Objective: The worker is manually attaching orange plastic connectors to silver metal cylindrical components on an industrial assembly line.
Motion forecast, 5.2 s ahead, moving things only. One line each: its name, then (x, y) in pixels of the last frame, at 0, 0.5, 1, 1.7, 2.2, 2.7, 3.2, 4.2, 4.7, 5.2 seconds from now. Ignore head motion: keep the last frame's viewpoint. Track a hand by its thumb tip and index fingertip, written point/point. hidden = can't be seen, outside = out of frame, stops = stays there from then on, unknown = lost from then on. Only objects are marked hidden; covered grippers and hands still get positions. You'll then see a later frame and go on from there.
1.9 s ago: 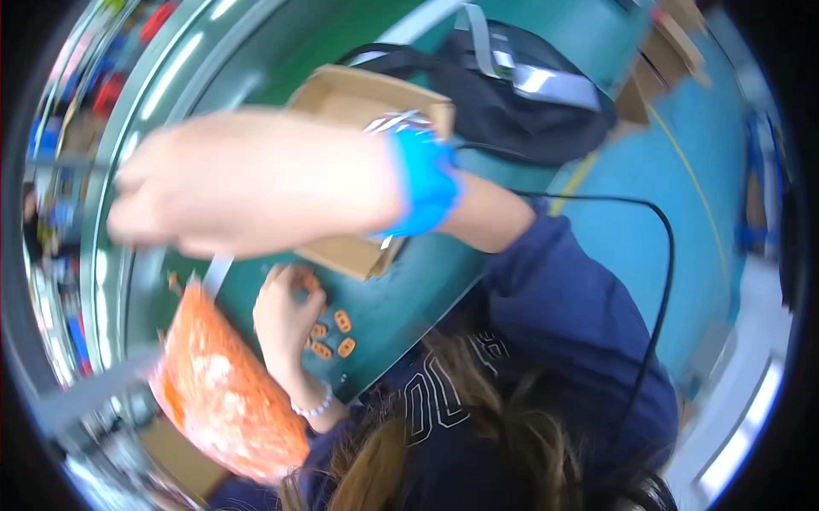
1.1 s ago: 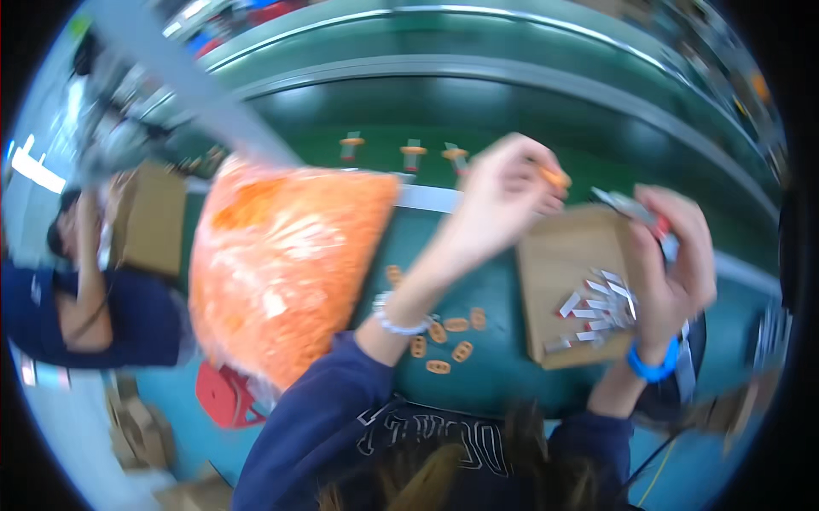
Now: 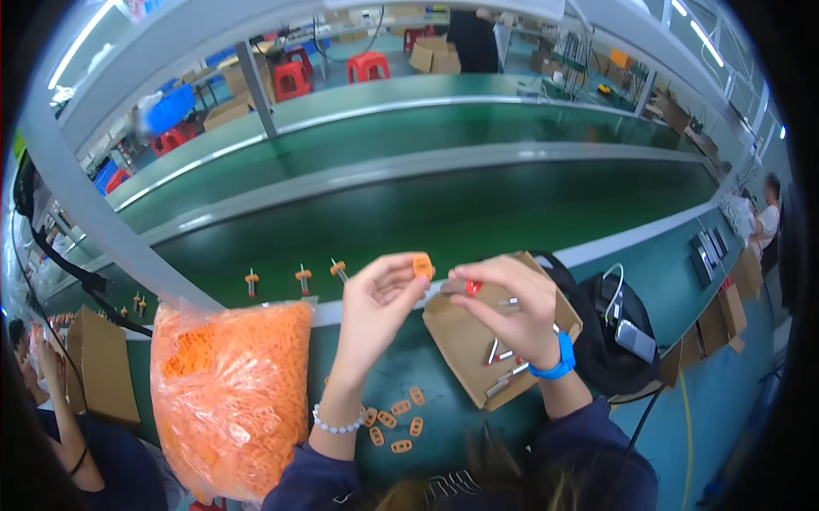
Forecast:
orange plastic connector: (422, 267) (438, 265) (444, 269) (441, 270) (443, 266) (376, 256) (332, 276) stops
silver cylinder with red cap: (459, 287) (458, 277) (454, 280) (449, 284) (449, 280) (379, 268) (334, 290) stops
orange plastic connector: (401, 408) (401, 408) (401, 408) (401, 408) (401, 408) (401, 408) (405, 379) (423, 262) (423, 250) (431, 253)
silver cylinder with red cap: (508, 301) (508, 301) (508, 301) hidden hidden (514, 291) (511, 286) (495, 256) (448, 257) (439, 269)
left hand: (424, 280)/(421, 256) (436, 279)/(432, 255) (439, 286)/(439, 259) (434, 291)/(435, 259) (433, 281)/(437, 260) (368, 258)/(372, 246) (414, 390)/(409, 380) (422, 266)/(423, 254) (429, 261)/(417, 230) (429, 269)/(428, 239)
right hand: (458, 300)/(461, 269) (457, 289)/(464, 260) (450, 289)/(457, 267) (447, 288)/(457, 275) (443, 288)/(452, 266) (525, 281)/(522, 281) (496, 246)/(495, 236) (486, 279)/(499, 243) (458, 270)/(461, 236) (446, 275)/(440, 250)

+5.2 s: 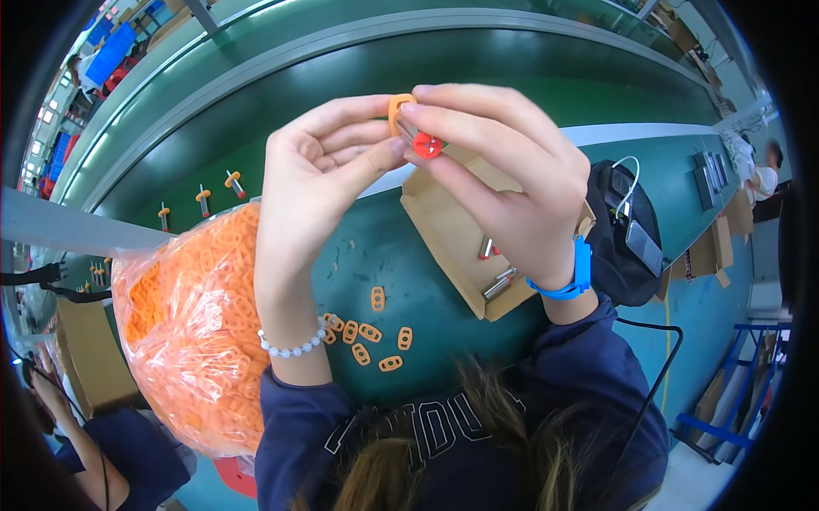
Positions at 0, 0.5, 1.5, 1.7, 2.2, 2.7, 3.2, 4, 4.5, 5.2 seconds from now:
orange plastic connector: (402, 114) (395, 127) (397, 124) (391, 127) (351, 146) (288, 195) stops
silver cylinder with red cap: (420, 138) (406, 147) (401, 137) (394, 136) (360, 155) (283, 196) stops
orange plastic connector: (377, 298) (377, 298) (377, 298) (377, 298) (377, 298) (377, 298) (381, 275) (394, 139) (402, 148) (398, 163)
silver cylinder with red cap: (486, 248) (486, 248) (486, 248) (486, 248) (486, 248) (475, 201) (445, 196) (419, 171) (419, 168) (405, 180)
left hand: (402, 143)/(398, 100) (397, 153)/(397, 114) (390, 138)/(388, 117) (381, 137)/(381, 120) (341, 150)/(345, 135) (379, 281)/(349, 273) (375, 286)/(360, 280) (401, 155)/(394, 121) (403, 169)/(402, 131) (388, 180)/(395, 153)
right hand: (430, 150)/(418, 110) (426, 154)/(407, 120) (503, 174)/(499, 137) (510, 215)/(504, 202) (502, 234)/(484, 228) (480, 203)/(480, 195) (458, 188)/(450, 164) (429, 171)/(435, 143) (422, 174)/(431, 154) (410, 188)/(425, 176)

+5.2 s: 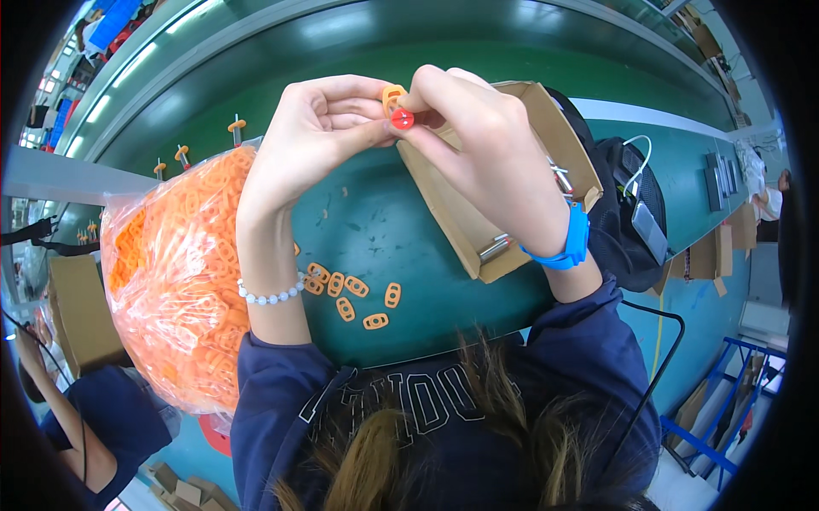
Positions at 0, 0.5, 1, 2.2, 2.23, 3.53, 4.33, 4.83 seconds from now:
orange plastic connector: (394, 98) (396, 112) (397, 101) (330, 92) stops
silver cylinder with red cap: (401, 116) (405, 130) (401, 119) (328, 105) stops
orange plastic connector: (296, 249) (296, 249) (296, 249) (296, 249) (296, 249) (428, 80) (419, 64) (419, 70)
silver cylinder with red cap: hidden hidden hidden (489, 137) (489, 132) (456, 82) (432, 85) (428, 88)
left hand: (384, 120)/(393, 95) (388, 132)/(404, 106) (391, 125)/(396, 100) (287, 165)/(290, 146) (294, 188)/(296, 170) (411, 82)/(415, 70) (417, 91)/(422, 66) (413, 94)/(418, 71)
right hand: (405, 126)/(422, 113) (411, 141)/(421, 128) (405, 137)/(418, 114) (491, 142)/(496, 132) (493, 137)/(497, 127) (474, 100)/(474, 59) (447, 99)/(438, 71) (438, 104)/(428, 79)

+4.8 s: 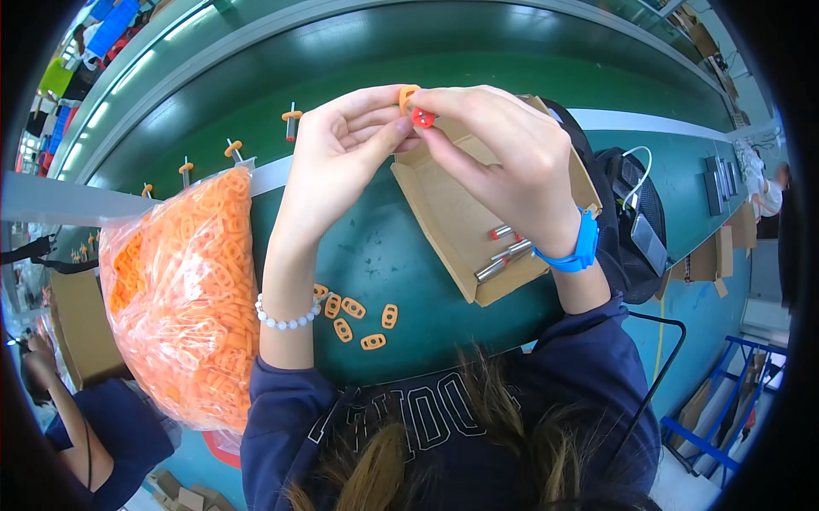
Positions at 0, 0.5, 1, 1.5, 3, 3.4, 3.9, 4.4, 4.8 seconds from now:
orange plastic connector: (409, 98) (415, 96) (398, 110) (343, 96) (268, 135) stops
silver cylinder with red cap: (420, 115) (421, 115) (405, 125) (349, 107) (274, 147) stops
orange plastic connector: (315, 290) (315, 290) (315, 290) (315, 290) (319, 270) (384, 106) (409, 88) (412, 91) (406, 97)
silver cylinder with red cap: hidden hidden (521, 216) (512, 212) (394, 212) (453, 137) (437, 104) (427, 110) (424, 116)
left hand: (406, 117)/(411, 91) (408, 121)/(413, 87) (388, 116)/(391, 93) (335, 98)/(337, 83) (317, 280)/(319, 263) (378, 120)/(381, 97) (400, 101)/(406, 80) (406, 109)/(414, 86) (401, 115)/(409, 92)
right hand: (432, 129)/(420, 105) (431, 128)/(422, 102) (446, 131)/(440, 86) (517, 209)/(509, 202) (412, 201)/(388, 174) (461, 134)/(459, 92) (450, 118)/(442, 85) (435, 125)/(429, 98) (429, 131)/(425, 105)

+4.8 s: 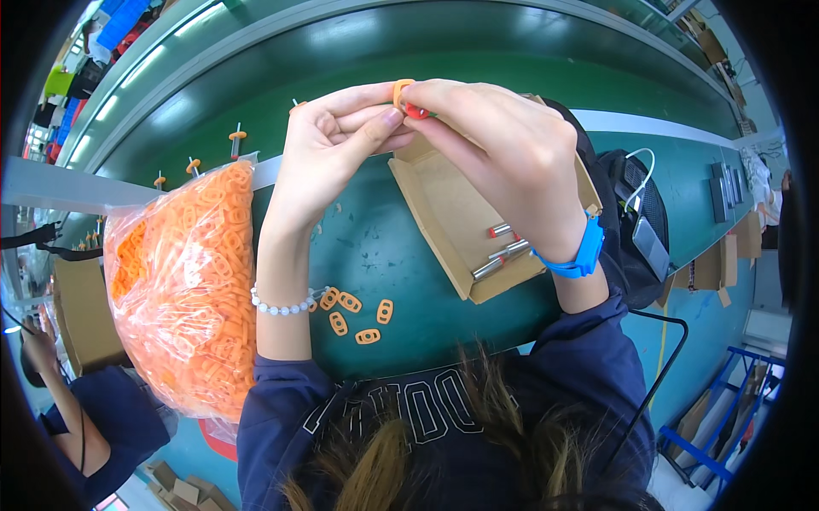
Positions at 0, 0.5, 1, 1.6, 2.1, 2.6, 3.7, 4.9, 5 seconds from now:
orange plastic connector: (403, 93) (418, 92) (408, 95) (375, 77) (277, 128) stops
silver cylinder with red cap: (416, 110) (426, 109) (400, 100) (377, 90) (278, 135) stops
orange plastic connector: (308, 301) (308, 301) (308, 301) (308, 301) (308, 301) (305, 310) (407, 89) (408, 97) (404, 100)
silver cylinder with red cap: hidden hidden (511, 230) (511, 230) (498, 221) (472, 173) (435, 109) (418, 118) (414, 116)
left hand: (397, 110)/(407, 88) (401, 111)/(410, 86) (392, 101)/(402, 86) (362, 84)/(372, 71) (312, 131)/(317, 105) (303, 303)/(298, 282) (404, 106)/(401, 77) (409, 125)/(409, 87) (406, 125)/(406, 87)
right hand: (422, 125)/(417, 99) (422, 124)/(424, 100) (447, 122)/(455, 63) (526, 225)/(523, 215) (505, 218)/(500, 208) (482, 171)/(485, 161) (445, 123)/(447, 86) (425, 132)/(429, 106) (422, 132)/(428, 108)

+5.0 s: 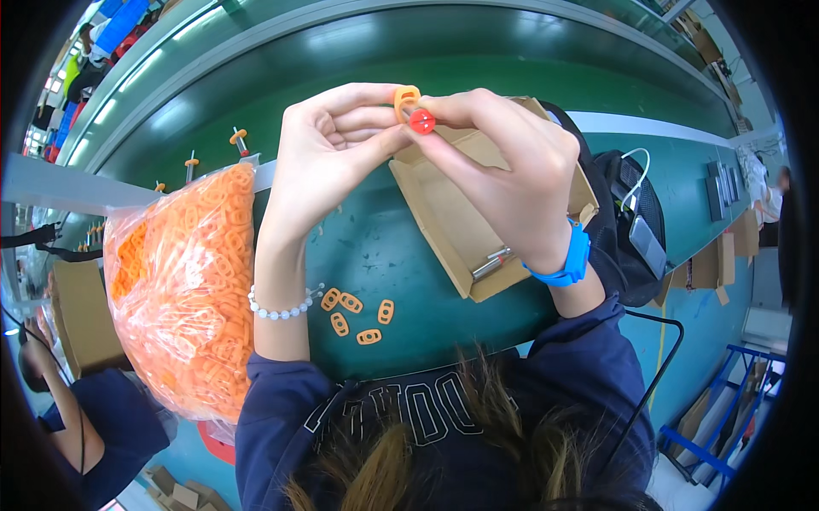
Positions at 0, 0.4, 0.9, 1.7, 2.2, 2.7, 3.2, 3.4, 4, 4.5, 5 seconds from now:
orange plastic connector: (407, 102) (411, 107) (357, 92) (338, 102) stops
silver cylinder with red cap: (418, 118) (418, 120) (359, 107) (341, 114) (341, 114) hidden hidden hidden hidden hidden hidden
orange plastic connector: (330, 299) (330, 299) (330, 299) (332, 304) (342, 218) (390, 113) (399, 88) (399, 90) (401, 92) (409, 93) (416, 104)
silver cylinder with red cap: hidden hidden hidden (520, 174) (519, 164) (480, 129) (419, 101) (411, 101) (456, 94) (439, 104) (436, 122)
left hand: (408, 127)/(408, 90) (405, 126)/(410, 102) (345, 93)/(354, 85) (337, 306)/(328, 287) (350, 223)/(346, 197) (413, 123)/(393, 84) (406, 113)/(400, 79) (406, 111)/(402, 84) (407, 106)/(398, 80) (410, 111)/(404, 83) (413, 125)/(412, 92)
right hand: (424, 133)/(430, 110) (424, 138)/(431, 110) (528, 186)/(524, 171) (534, 170)/(534, 167) (531, 166)/(526, 157) (499, 144)/(489, 128) (447, 122)/(448, 94) (442, 121)/(429, 85) (456, 109)/(457, 66) (437, 118)/(443, 82) (437, 132)/(442, 114)

